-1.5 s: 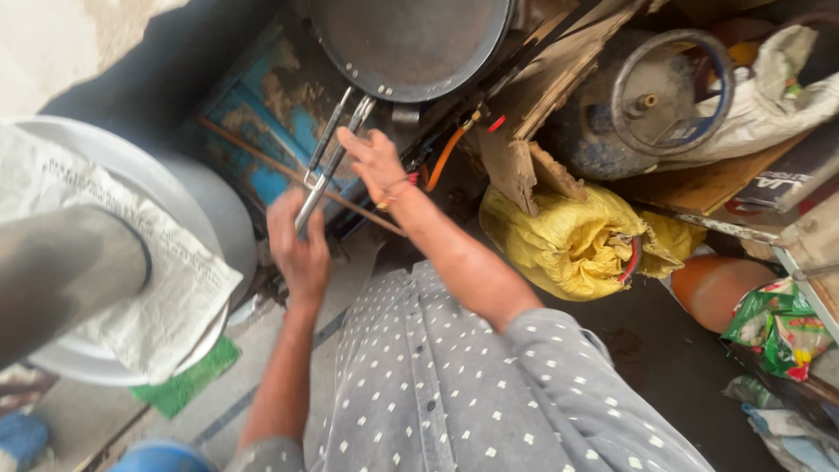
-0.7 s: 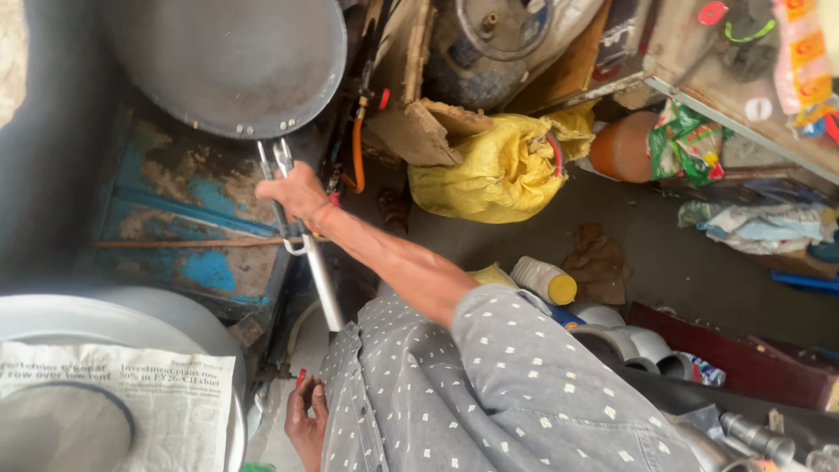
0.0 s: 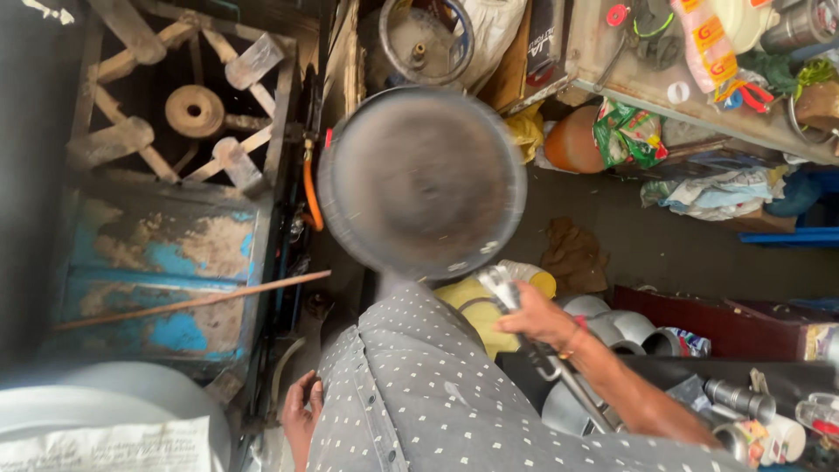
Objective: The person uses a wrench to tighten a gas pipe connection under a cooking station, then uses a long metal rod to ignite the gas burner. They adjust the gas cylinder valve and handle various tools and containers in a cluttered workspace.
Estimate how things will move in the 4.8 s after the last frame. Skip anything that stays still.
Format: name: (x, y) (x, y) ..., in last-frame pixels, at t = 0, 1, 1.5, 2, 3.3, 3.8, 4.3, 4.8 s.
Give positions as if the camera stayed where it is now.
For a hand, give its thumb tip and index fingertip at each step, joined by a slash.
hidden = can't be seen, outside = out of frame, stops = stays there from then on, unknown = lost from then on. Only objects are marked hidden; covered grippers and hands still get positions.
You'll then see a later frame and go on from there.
black frying pan with long metal handle: (423, 186) outside outside hidden hidden hidden hidden hidden
blue and black gas regulator with hose: hidden hidden hidden hidden (310, 305) (331, 306) (345, 324) (406, 272)
left hand: (316, 383)/(310, 376) (405, 266)/(396, 267) (393, 271)/(384, 269) (370, 295)/(366, 292) (292, 321)/(289, 319) (325, 290)/(314, 281) (337, 274)/(326, 269) (371, 262)/(372, 263)
right hand: (494, 323)/(492, 295) (492, 28)/(497, 33) (494, 34)/(498, 33) unknown

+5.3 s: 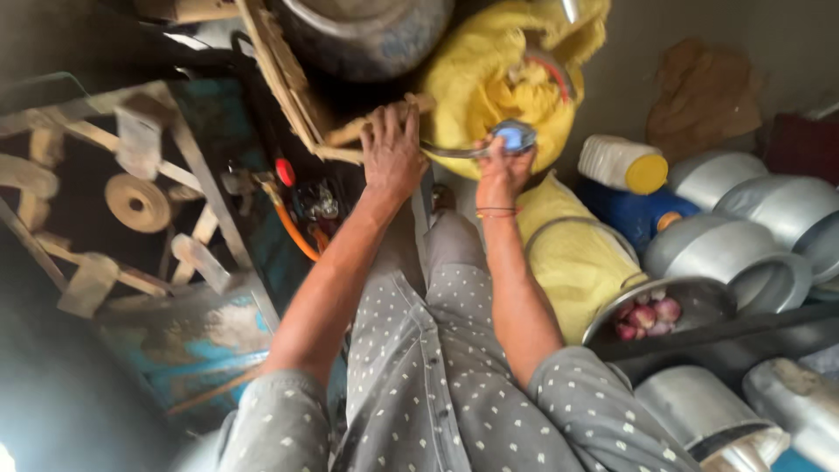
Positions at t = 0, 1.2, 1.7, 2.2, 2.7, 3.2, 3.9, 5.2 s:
blue and black gas regulator with hose: (511, 136) (368, 3) (375, 2) (372, 7) outside outside (383, 1) (371, 6)
left hand: (411, 162)/(409, 108) (353, 67)/(345, 37) outside outside outside outside outside outside
right hand: (491, 146)/(506, 138) (374, 3)/outside (438, 29)/(438, 10) outside outside outside outside outside

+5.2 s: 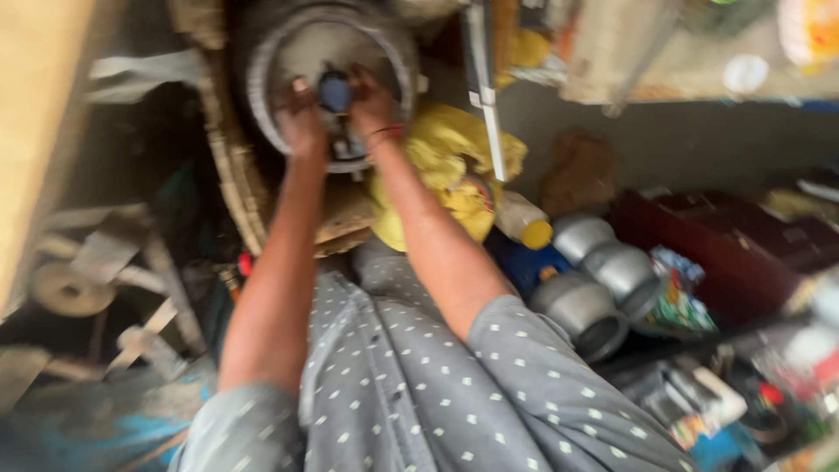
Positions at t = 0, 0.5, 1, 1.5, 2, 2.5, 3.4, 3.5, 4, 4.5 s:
blue and black gas regulator with hose: (334, 92) (343, 71) (282, 149) stops
left hand: (305, 84)/(312, 84) (337, 314)/(327, 297) (292, 388)/(297, 390) (256, 471)/(256, 459) outside/(266, 461) (297, 420)/(294, 412) (438, 349)/(427, 337) (462, 333)/(452, 321) (713, 259)/(709, 240) (747, 185)/(753, 162)
right hand: (348, 72)/(348, 59) (327, 40)/(333, 44) (267, 221)/(260, 228) (291, 272)/(276, 263) (279, 325)/(264, 306) (404, 354)/(402, 353) (619, 252)/(618, 248) (639, 247)/(639, 244) (798, 122)/(800, 113) (803, 103)/(810, 88)

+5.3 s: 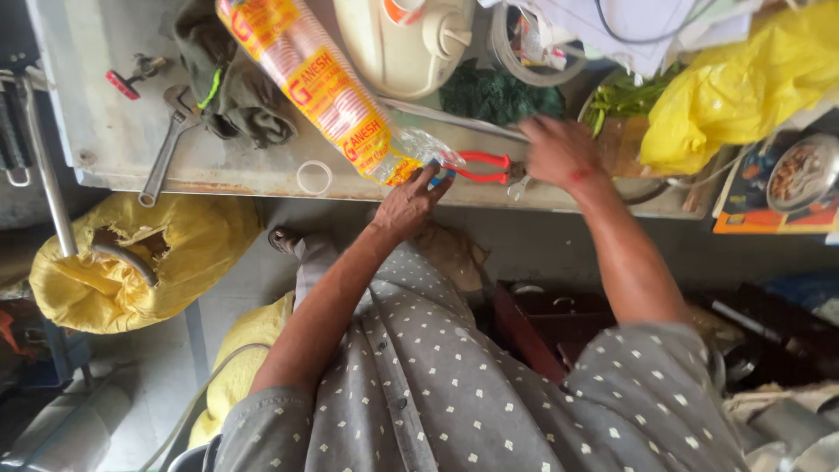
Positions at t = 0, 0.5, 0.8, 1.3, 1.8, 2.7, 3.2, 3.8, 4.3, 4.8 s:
long steel gas lighter rod: (459, 121) (443, 46) (84, 255) outside outside outside outside outside outside outside
left hand: (427, 207)/(449, 177) (305, 233)/(311, 206) outside outside outside outside outside outside outside outside
right hand: (536, 152)/(529, 133) (562, 115)/(551, 76) (285, 241)/(257, 224) outside outside outside outside outside outside outside

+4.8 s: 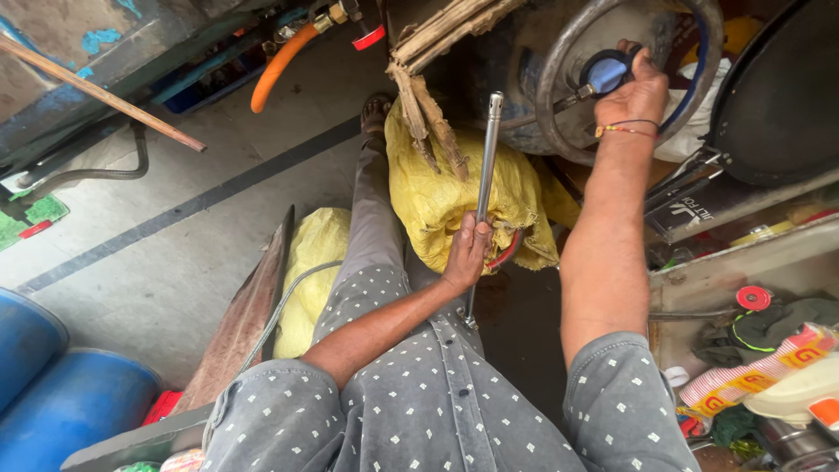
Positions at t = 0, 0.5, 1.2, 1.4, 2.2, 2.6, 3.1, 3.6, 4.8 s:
blue and black gas regulator with hose: (604, 73) (609, 78) (616, 79) (610, 81) (590, 95) stops
long steel gas lighter rod: (482, 207) (485, 212) (492, 208) (487, 209) (455, 146) (472, 149) (437, 224) (371, 225) (373, 145)
red gas valve knob: (368, 38) (368, 38) (368, 38) (368, 38) (368, 38) (368, 38) (368, 38) (368, 38) (356, 71)
left hand: (483, 223)/(487, 232) (483, 226)/(489, 233) (493, 224)/(498, 231) (490, 223)/(496, 230) (466, 181)/(482, 176) (468, 177)/(495, 172) (379, 183)/(410, 160) (268, 146)/(247, 105) (366, 56)/(360, 61)
right hand: (649, 50)/(639, 48) (651, 53)/(640, 50) (667, 56)/(649, 50) (657, 59)/(640, 54) (496, 279)/(510, 245) (506, 287)/(503, 270) (491, 317)/(492, 301) (480, 339)/(483, 329) (427, 292)/(421, 284)

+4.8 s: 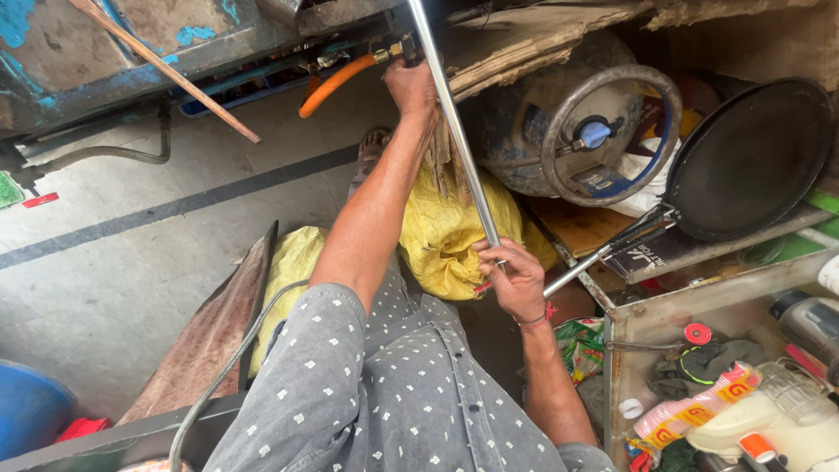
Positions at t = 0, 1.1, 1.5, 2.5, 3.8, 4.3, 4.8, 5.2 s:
long steel gas lighter rod: (455, 125) (445, 126) (443, 125) (447, 136) (578, 285) (749, 376) (640, 290) (709, 326)
red gas valve knob: (414, 68) (415, 67) (416, 70) (415, 69) (538, 92) stops
left hand: (435, 54)/(424, 59) (441, 61)/(428, 59) (441, 63)/(428, 60) (441, 61)/(433, 57) (435, 64)/(428, 74) (428, 211)/(419, 198) (420, 193)/(412, 183) (384, 117)/(386, 119)
right hand: (482, 265)/(480, 256) (475, 280)/(465, 260) (475, 276)/(467, 261) (487, 293)/(479, 282) (582, 453)/(574, 450) (624, 440)/(621, 434) (650, 337)/(650, 332) (664, 320)/(685, 324)

